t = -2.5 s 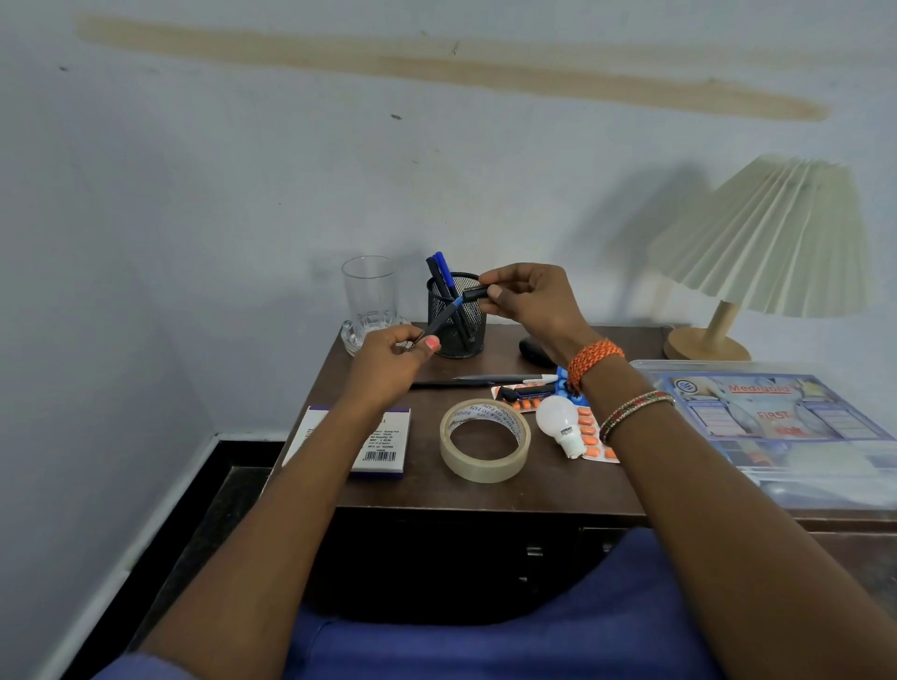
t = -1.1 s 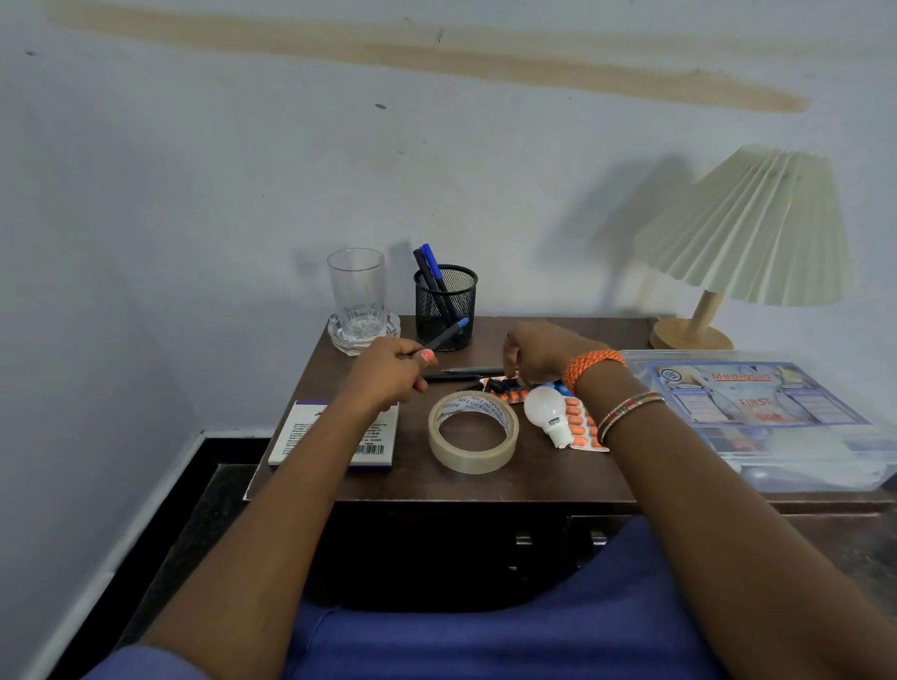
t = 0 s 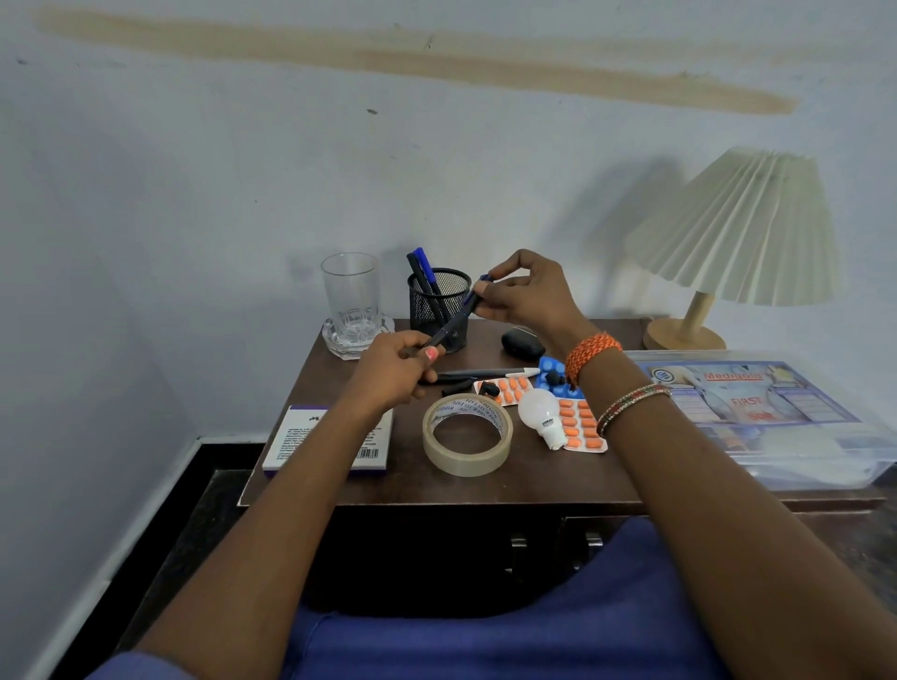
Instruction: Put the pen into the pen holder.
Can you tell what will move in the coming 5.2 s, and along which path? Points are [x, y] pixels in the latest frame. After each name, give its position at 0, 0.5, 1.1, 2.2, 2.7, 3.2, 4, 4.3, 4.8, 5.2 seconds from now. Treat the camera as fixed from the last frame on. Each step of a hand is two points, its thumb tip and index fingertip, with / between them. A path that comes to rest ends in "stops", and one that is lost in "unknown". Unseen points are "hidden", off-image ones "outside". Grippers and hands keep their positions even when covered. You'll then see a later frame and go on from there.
dark pen with blue tip: [451, 322] [450, 320] [446, 324] [442, 279] stops
dark blue pen cap: [476, 293] [466, 298] [458, 310] [437, 256] stops
black pen cap: [457, 387] [457, 387] [457, 387] [457, 387] [457, 387] [457, 387] [457, 387] [457, 387] [456, 354] [456, 327]
black pen: [462, 379] [462, 379] [462, 379] [462, 379] [462, 379] [462, 379] [444, 351] [423, 355] [409, 354] [415, 340]
left hand: [432, 345]/[443, 344] [435, 333]/[448, 337] [438, 334]/[448, 333] [411, 318]/[416, 333] [406, 334]/[410, 334] [417, 366]/[419, 356] [408, 352]/[414, 354] [386, 363]/[401, 358] [381, 359]/[393, 351] [379, 349]/[391, 340]
right hand: [476, 287]/[493, 279] [477, 276]/[485, 287] [458, 291]/[476, 292] [461, 268]/[445, 239] [489, 234]/[461, 222] [476, 334]/[469, 327] [515, 324]/[495, 324] [470, 375]/[460, 369] [464, 366]/[462, 364] [471, 325]/[458, 318]

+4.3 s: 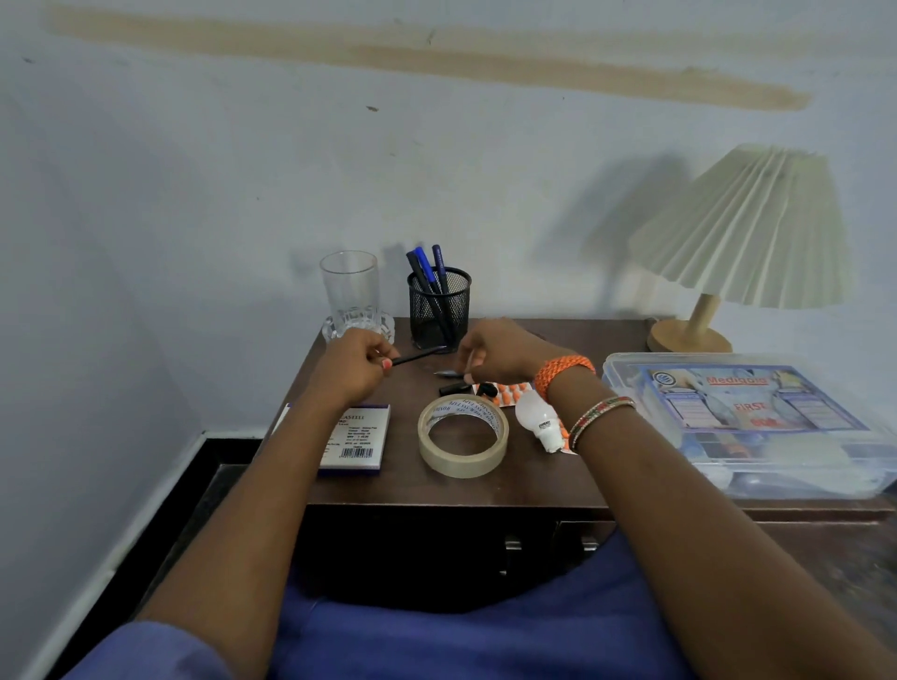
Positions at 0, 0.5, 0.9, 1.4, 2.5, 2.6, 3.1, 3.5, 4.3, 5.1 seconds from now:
black pen cap: [454, 388] [453, 355] [453, 328] [439, 326] [446, 296] [451, 277] [508, 216] [482, 181] [456, 251] [453, 252]
black pen: [416, 356] [403, 355] [410, 341] [417, 335] [435, 307] [438, 298] [485, 248] [468, 215] [454, 276] [452, 276]
left hand: [384, 363]/[398, 358] [378, 359]/[390, 351] [376, 349]/[389, 340] [391, 344]/[403, 338] [410, 319]/[432, 326] [419, 312]/[433, 304] [398, 330]/[399, 304] [393, 323]/[395, 303] [395, 325]/[403, 302] [385, 345]/[397, 319]
right hand: [467, 376]/[457, 370] [462, 367]/[460, 365] [468, 326]/[455, 319] [454, 321]/[440, 313] [454, 280]/[465, 282] [440, 287]/[458, 272] [502, 233]/[519, 204] [482, 201]/[493, 165] [464, 264]/[457, 236] [501, 293]/[502, 280]

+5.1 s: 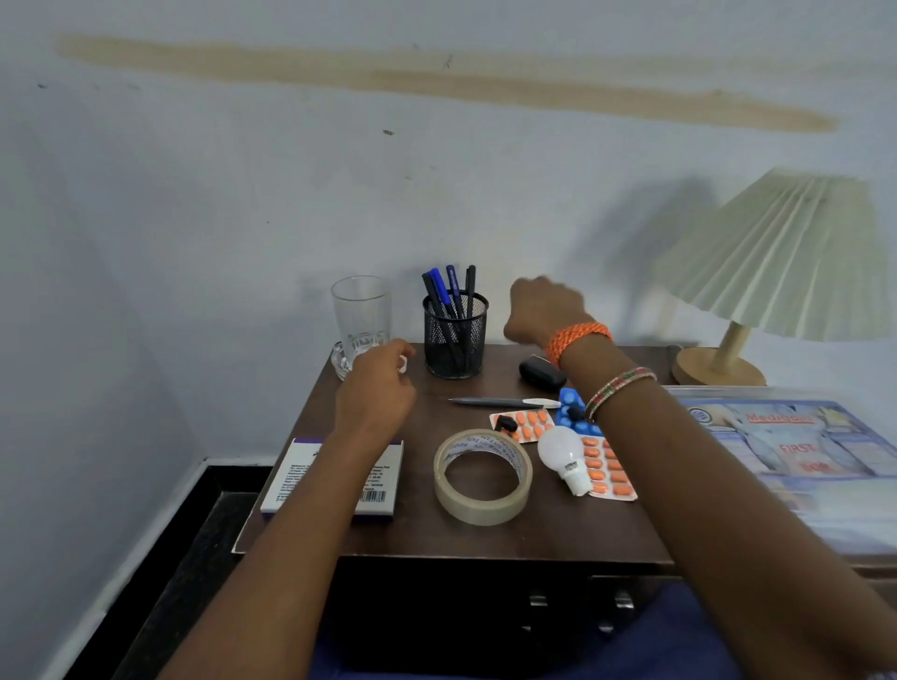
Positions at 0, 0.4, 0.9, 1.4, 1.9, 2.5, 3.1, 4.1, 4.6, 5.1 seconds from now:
grey pen with white clip: [505, 402] [505, 402] [519, 249] [511, 275] [504, 290] [517, 292] [496, 310] [487, 255] [430, 292] [438, 312]
left hand: [399, 374]/[411, 346] [413, 373]/[434, 354] [452, 323]/[423, 280] [482, 339]/[477, 309] [472, 340]/[471, 323] [473, 351]/[471, 352] [444, 350]/[451, 350] [418, 339]/[422, 321] [402, 344]/[411, 328] [409, 348]/[413, 332]
right hand: [521, 319]/[521, 305] [516, 377]/[508, 373] [511, 267]/[510, 260] [499, 294]/[497, 284] [489, 311]/[490, 305] [497, 307]/[511, 296] [520, 288]/[539, 259] [509, 220]/[516, 216] [437, 265]/[432, 260] [439, 292]/[437, 261]

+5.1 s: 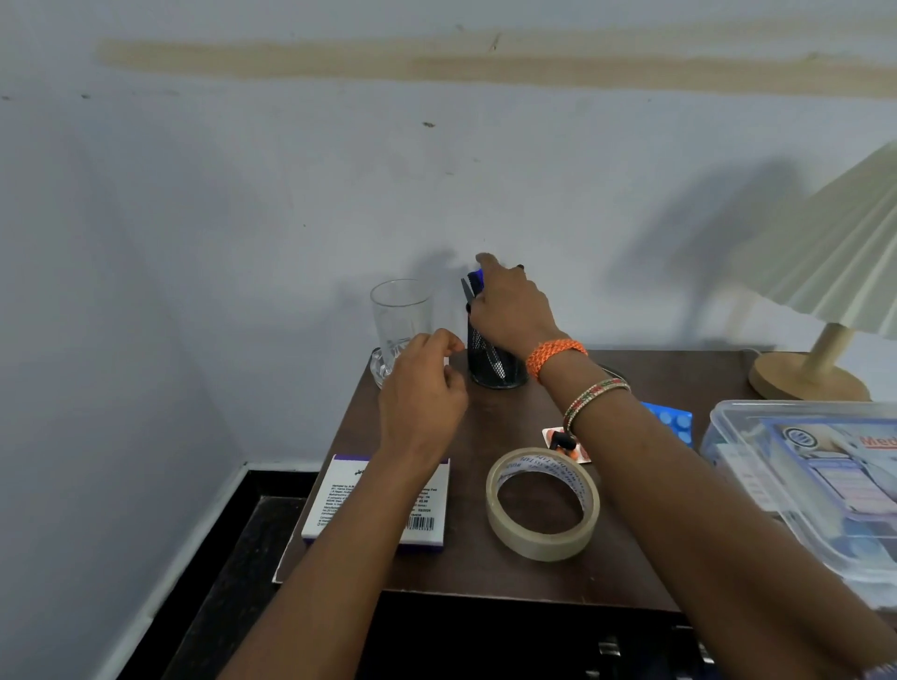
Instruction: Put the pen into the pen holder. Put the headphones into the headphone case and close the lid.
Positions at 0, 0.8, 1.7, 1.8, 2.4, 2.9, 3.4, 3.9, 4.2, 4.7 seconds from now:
black earbud case with yellow interior: [609, 388] [609, 388] [573, 310] [557, 330] [545, 336] [575, 359] [541, 355] [527, 360] [523, 358] [515, 351]
black earbud: [563, 442] [563, 442] [563, 442] [563, 442] [563, 442] [563, 442] [563, 442] [563, 442] [563, 436] [627, 282]
left hand: [454, 360]/[458, 342] [489, 372]/[505, 347] [548, 309]/[519, 290] [546, 322]/[528, 295] [542, 354]/[505, 295] [587, 384]/[544, 293] [547, 377]/[523, 305] [533, 383]/[510, 307] [532, 380]/[505, 304] [522, 373]/[502, 298]
right hand: [484, 297]/[481, 262] [600, 364]/[609, 351] [565, 344]/[573, 288] [559, 364]/[552, 298] [574, 331]/[570, 288] [600, 299]/[603, 316] [594, 336]/[583, 340] [561, 437]/[548, 426] [556, 436]/[556, 421] [629, 281]/[636, 272]

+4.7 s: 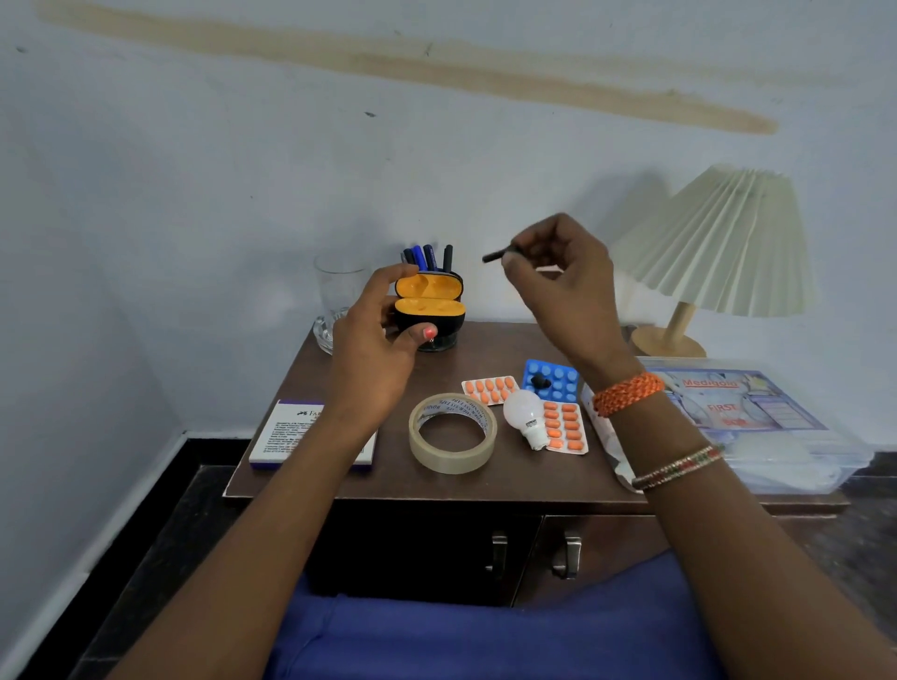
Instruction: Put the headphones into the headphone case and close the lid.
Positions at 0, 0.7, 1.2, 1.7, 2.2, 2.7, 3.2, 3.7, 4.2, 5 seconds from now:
black earbud case with yellow interior: [428, 307] [432, 307] [432, 311] [435, 314] [459, 325] [460, 330] [453, 325] [453, 323] [451, 331] [447, 327]
black earbud: [505, 254] [462, 291] [451, 309] [455, 312] [479, 323] [483, 330] [474, 325] [476, 323] hidden hidden
black earbud: [541, 381] [541, 381] [541, 381] [541, 381] [541, 381] [540, 353] [538, 322] [503, 290] [458, 304] [454, 318]
left hand: [433, 325]/[418, 265] [437, 326]/[421, 266] [439, 329]/[425, 270] [436, 332]/[425, 271] [460, 344]/[453, 281] [460, 349]/[457, 286] [453, 345]/[450, 285] [456, 342]/[448, 282] stops
right hand: [510, 255]/[514, 248] [468, 291]/[461, 279] [466, 305]/[440, 295] [507, 314]/[455, 300] [561, 345]/[544, 345] [536, 380]/[536, 371] [531, 321]/[536, 312] [510, 300]/[496, 285] [460, 300]/[464, 279] [456, 313]/[445, 304]

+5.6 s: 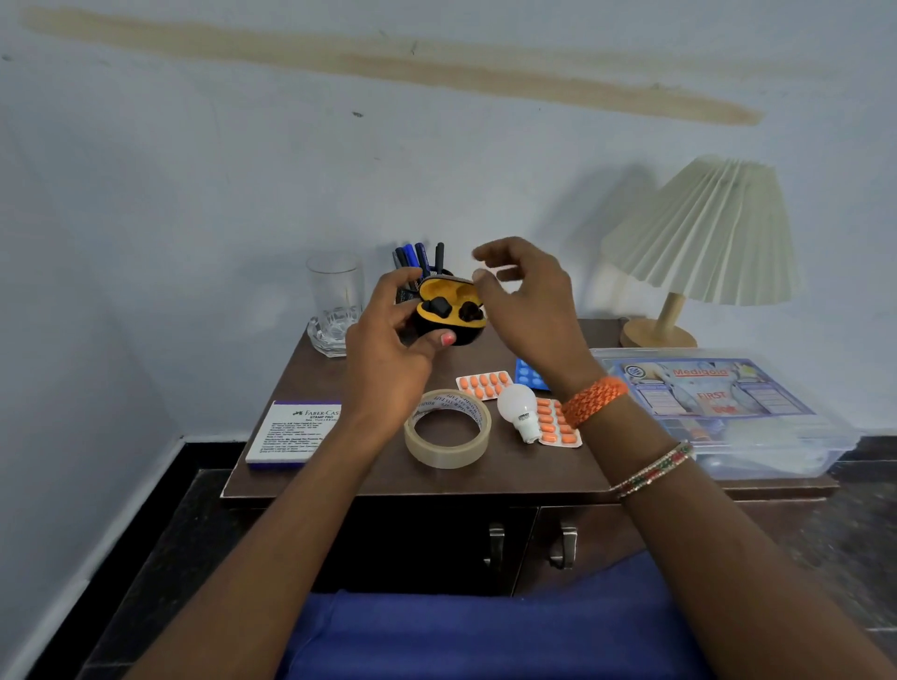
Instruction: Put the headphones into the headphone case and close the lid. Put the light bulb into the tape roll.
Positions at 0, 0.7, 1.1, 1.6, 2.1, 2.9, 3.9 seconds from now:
black earbud case with yellow interior: [450, 311] [445, 315] [439, 317] [480, 314] [480, 320] [475, 329] [475, 329]
white light bulb: [519, 411] [519, 411] [519, 411] [519, 411] [519, 411] [519, 411] [484, 361]
left hand: [453, 334]/[424, 272] [448, 324]/[413, 275] [433, 313]/[403, 289] [389, 332]/[395, 307] [400, 336]/[409, 313] [409, 344]/[417, 322] [459, 430]/[449, 398]
right hand: [479, 270]/[471, 260] [473, 308]/[458, 287] [444, 340]/[446, 292] [482, 323]/[486, 299] [483, 325]/[487, 314] [498, 315]/[482, 292] [470, 335]/[485, 325]

